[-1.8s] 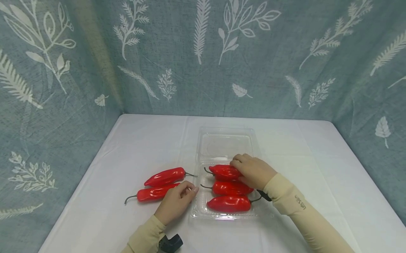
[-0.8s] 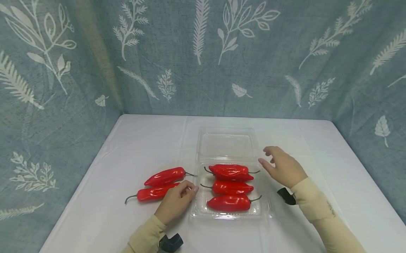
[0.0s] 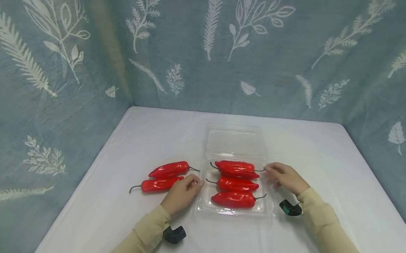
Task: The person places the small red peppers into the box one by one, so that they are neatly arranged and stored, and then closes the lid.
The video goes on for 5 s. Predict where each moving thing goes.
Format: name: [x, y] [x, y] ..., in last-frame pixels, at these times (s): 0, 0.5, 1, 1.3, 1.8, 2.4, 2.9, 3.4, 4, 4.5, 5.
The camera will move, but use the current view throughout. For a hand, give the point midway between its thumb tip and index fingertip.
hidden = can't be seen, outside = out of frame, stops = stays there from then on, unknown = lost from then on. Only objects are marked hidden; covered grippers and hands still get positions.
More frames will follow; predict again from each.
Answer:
small red pepper: [171, 169] [171, 169] [171, 169] [171, 169] [171, 168] [172, 168] [171, 161] [180, 154] [215, 160] [236, 175] [242, 181]
left hand: [195, 183] [187, 179] [169, 160] [170, 166] [170, 167] [170, 167] [168, 161] [179, 153] [213, 161] [231, 175] [237, 179]

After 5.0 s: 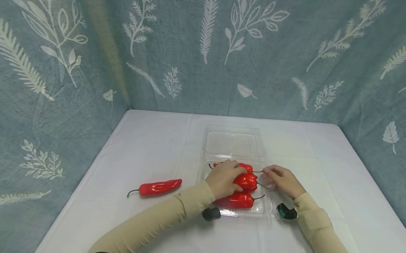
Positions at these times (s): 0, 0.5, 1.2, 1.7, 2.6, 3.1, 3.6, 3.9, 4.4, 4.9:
small red pepper: [159, 187] [159, 187] [159, 187] [159, 187] [159, 187] [160, 186] [160, 185] [160, 186] [162, 182] [183, 172]
left hand: [235, 180] [235, 180] [232, 179] [205, 167] [158, 182] [157, 185] [158, 186] [159, 187] [161, 182] [182, 170]

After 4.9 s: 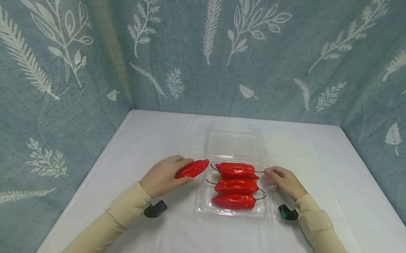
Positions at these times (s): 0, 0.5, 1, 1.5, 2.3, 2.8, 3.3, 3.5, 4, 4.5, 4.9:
small red pepper: [187, 171] [216, 182] [236, 200] [242, 203] [243, 203] [243, 204] [240, 201] stops
left hand: [185, 170] [213, 180] [229, 197] [235, 201] [237, 203] [237, 203] [234, 196] [218, 171] [192, 138] [197, 139] [199, 137]
right hand: [255, 170] [255, 170] [255, 170] [255, 170] [255, 170] [255, 170] [256, 170] [260, 164] [259, 145] [253, 144] [254, 143]

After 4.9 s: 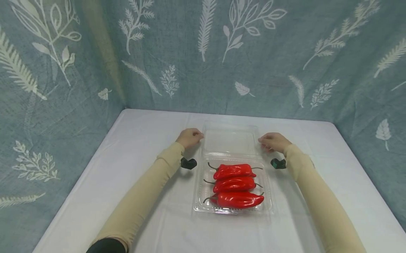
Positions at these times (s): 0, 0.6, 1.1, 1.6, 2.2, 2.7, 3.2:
clear plastic hinged box lid: [231, 138] [234, 127] [241, 133] [241, 155] [238, 175] [236, 182] [232, 181]
left hand: [195, 135] [196, 128] [194, 130] [189, 153] [187, 182] [190, 193] [186, 193]
right hand: [250, 140] [257, 133] [272, 131] [279, 164] [272, 194] [266, 205] [261, 204]

